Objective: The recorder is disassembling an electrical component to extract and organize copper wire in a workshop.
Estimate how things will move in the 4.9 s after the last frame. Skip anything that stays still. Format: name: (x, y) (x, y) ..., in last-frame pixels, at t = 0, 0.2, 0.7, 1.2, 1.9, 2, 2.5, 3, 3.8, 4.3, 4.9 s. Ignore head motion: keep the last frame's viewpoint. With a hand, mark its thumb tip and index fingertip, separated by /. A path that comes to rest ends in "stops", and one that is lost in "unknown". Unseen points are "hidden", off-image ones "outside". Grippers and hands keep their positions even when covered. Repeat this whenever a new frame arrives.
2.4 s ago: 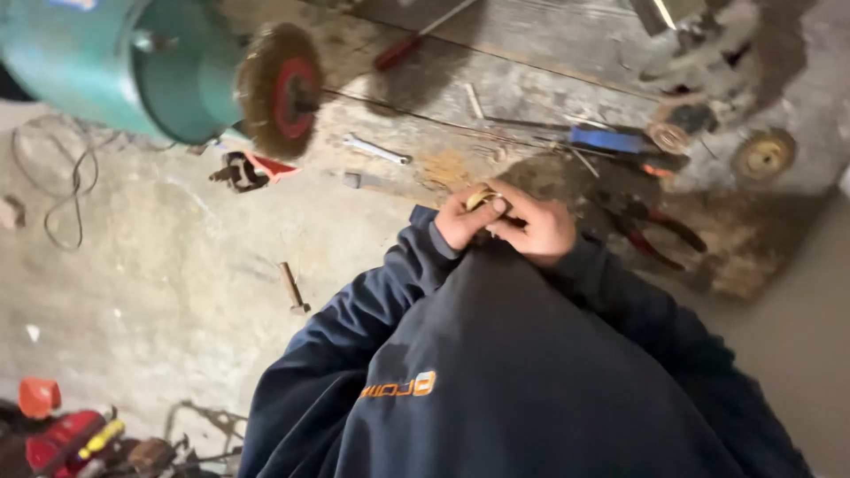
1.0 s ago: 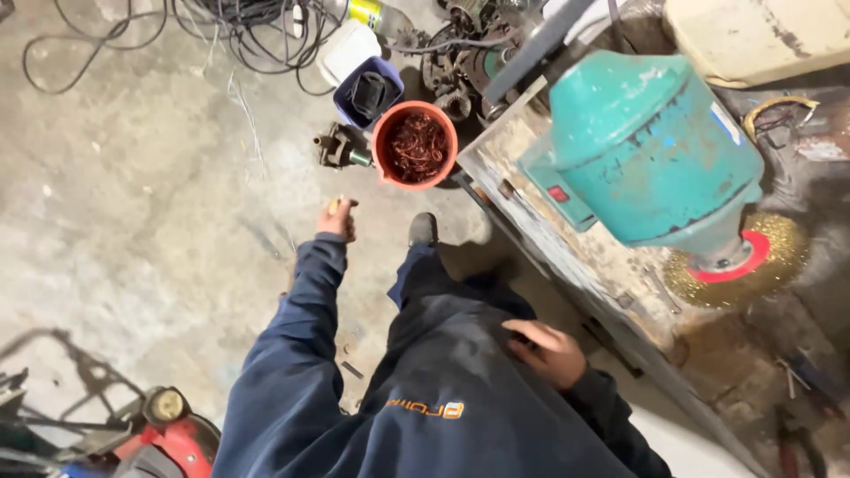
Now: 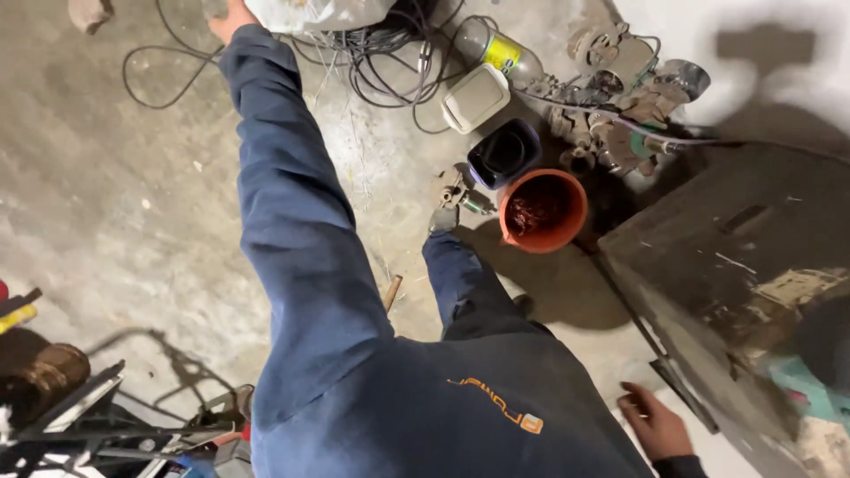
left hand: outside (356, 65)/(341, 53) (473, 287)/(473, 279) (500, 213)/(496, 207) outside outside outside outside outside outside outside
right hand: (624, 400)/(627, 385) (615, 397)/(623, 387) (560, 417)/(564, 406) outside/(561, 470) outside outside outside outside outside outside outside

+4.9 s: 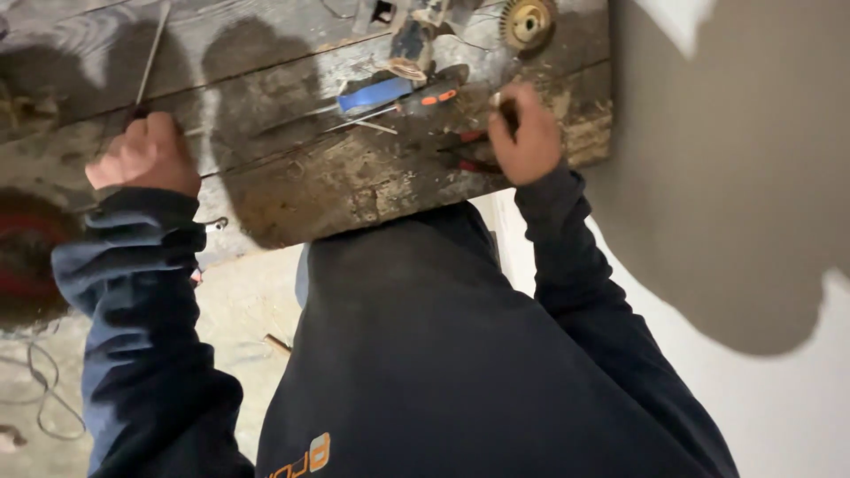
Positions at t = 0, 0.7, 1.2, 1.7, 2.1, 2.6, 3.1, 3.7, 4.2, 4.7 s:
bunch of copper wire scraps with white sleeving: (193, 133) (345, 195) (368, 187) (331, 210) (326, 245) (307, 245) (307, 241) (308, 243) (303, 241) (299, 250)
left hand: (170, 140)/(164, 146) (325, 172)/(357, 209) (371, 179)/(389, 187) (332, 203)/(353, 198) (307, 215)/(350, 217) (289, 217)/(326, 229) (285, 204)/(332, 217) (277, 205)/(327, 225) (273, 203)/(323, 218) (265, 208)/(312, 224)
right hand: (488, 116)/(494, 101) (459, 142)/(455, 141) (398, 179)/(387, 181) (415, 186)/(417, 177) (375, 215)/(362, 215) (388, 195)/(378, 173) (394, 187)/(393, 178) (372, 180)/(373, 165) (377, 159)/(380, 155) (318, 221)/(320, 214)

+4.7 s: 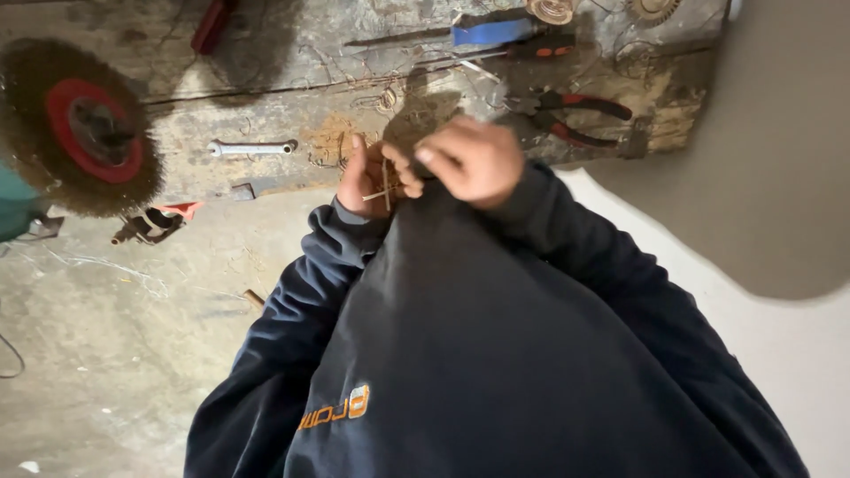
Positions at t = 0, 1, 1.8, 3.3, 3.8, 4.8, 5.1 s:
bunch of copper wire scraps with white sleeving: (385, 186) (373, 200) (378, 201) (381, 186) (389, 170) (384, 175) (356, 206)
motor rotor with metal pump housing: (551, 9) (551, 9) (551, 9) outside outside outside hidden
left hand: (350, 136)/(395, 162) (363, 157)/(384, 173) (366, 154)/(388, 168) (385, 133)/(397, 151) (395, 127)/(405, 142) (378, 139)/(393, 152) (340, 164)/(361, 176)
right hand: (424, 154)/(424, 148) (430, 102)/(434, 97) (390, 115)/(396, 104) outside outside outside (467, 0)/outside

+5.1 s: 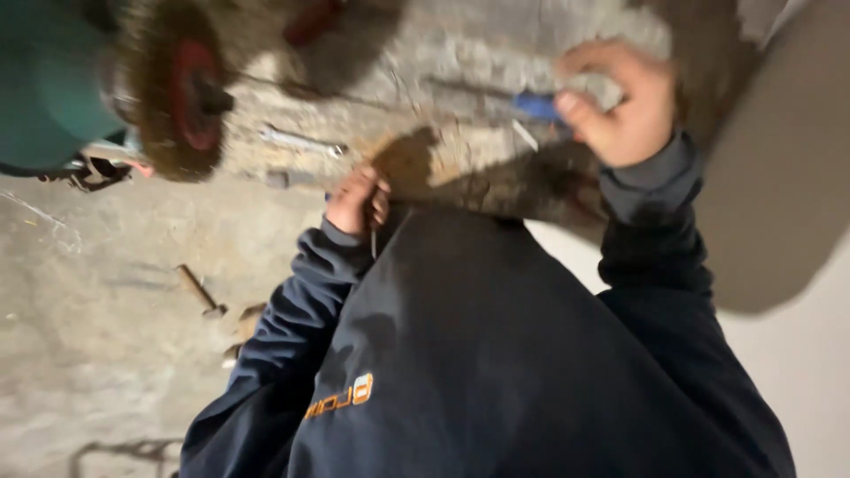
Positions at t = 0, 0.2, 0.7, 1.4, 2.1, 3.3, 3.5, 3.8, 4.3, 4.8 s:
bunch of copper wire scraps with white sleeving: (373, 219) (363, 223) (373, 245) (386, 219) (404, 202) (372, 229) (378, 221) (397, 224) (400, 212) (407, 218)
left hand: (370, 176)/(384, 192) (345, 175)/(366, 190) (385, 212)/(388, 213) (354, 184)/(372, 181) (416, 160)/(425, 172) (376, 181)/(390, 187) (380, 176)/(394, 181) (404, 175)/(421, 191) (416, 179)/(421, 191) (421, 176)/(427, 188)
right hand: (561, 90)/(571, 62) (510, 186)/(517, 176) (451, 186)/(454, 173) (473, 140)/(477, 131) (486, 161)/(488, 153) (446, 126)/(455, 122) (453, 144)/(456, 143) (426, 216)/(423, 209) (520, 175)/(521, 167) (473, 165)/(477, 157)

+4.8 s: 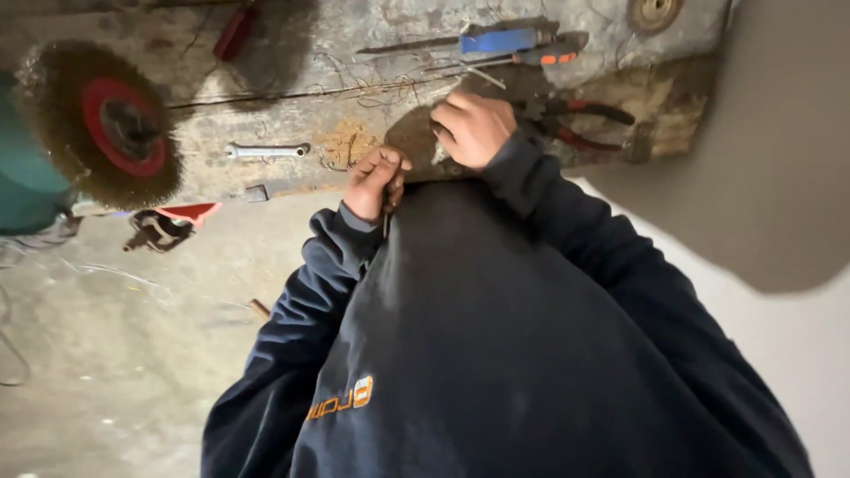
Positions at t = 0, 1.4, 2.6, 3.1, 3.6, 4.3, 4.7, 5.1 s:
bunch of copper wire scraps with white sleeving: (388, 202) (388, 203) (370, 207) (370, 191) (372, 195) (370, 195) (369, 201) (367, 202)
left hand: (390, 156)/(400, 167) (377, 160)/(402, 169) (372, 172)/(385, 170) (347, 154)/(382, 162) (356, 156)/(384, 164) (355, 157)/(381, 163) (357, 162)/(379, 172) (352, 165)/(375, 171)
right hand: (436, 129)/(437, 119) (408, 176)/(405, 170) (411, 114)/(419, 106) (389, 163)/(390, 156) (420, 116)/(418, 106) (404, 131)/(413, 123) (398, 141)/(397, 134) (387, 146)/(390, 135)

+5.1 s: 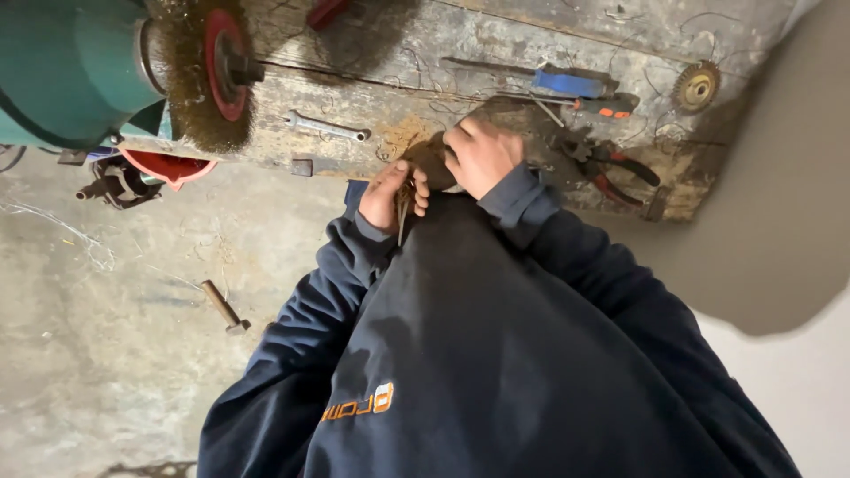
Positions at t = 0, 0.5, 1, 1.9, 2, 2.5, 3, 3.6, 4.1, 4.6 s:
bunch of copper wire scraps with white sleeving: (404, 202) (401, 198) (389, 205) (324, 204) (335, 208) (333, 216) (331, 213) (301, 219) (316, 209) (320, 212)
left hand: (399, 163)/(419, 174) (396, 161)/(416, 172) (389, 162)/(403, 180) (318, 164)/(343, 179) (333, 168)/(355, 186) (351, 184)/(355, 196) (332, 171)/(353, 189) (303, 178)/(311, 195) (314, 166)/(328, 179) (318, 172)/(329, 186)
right hand: (445, 153)/(450, 144) (441, 157)/(451, 153) (414, 151)/(418, 147) (341, 169)/(343, 160) (355, 187)/(354, 176) (403, 188)/(408, 178) (359, 184)/(358, 178) (324, 148)/(331, 135) (319, 156)/(322, 149) (358, 2)/outside

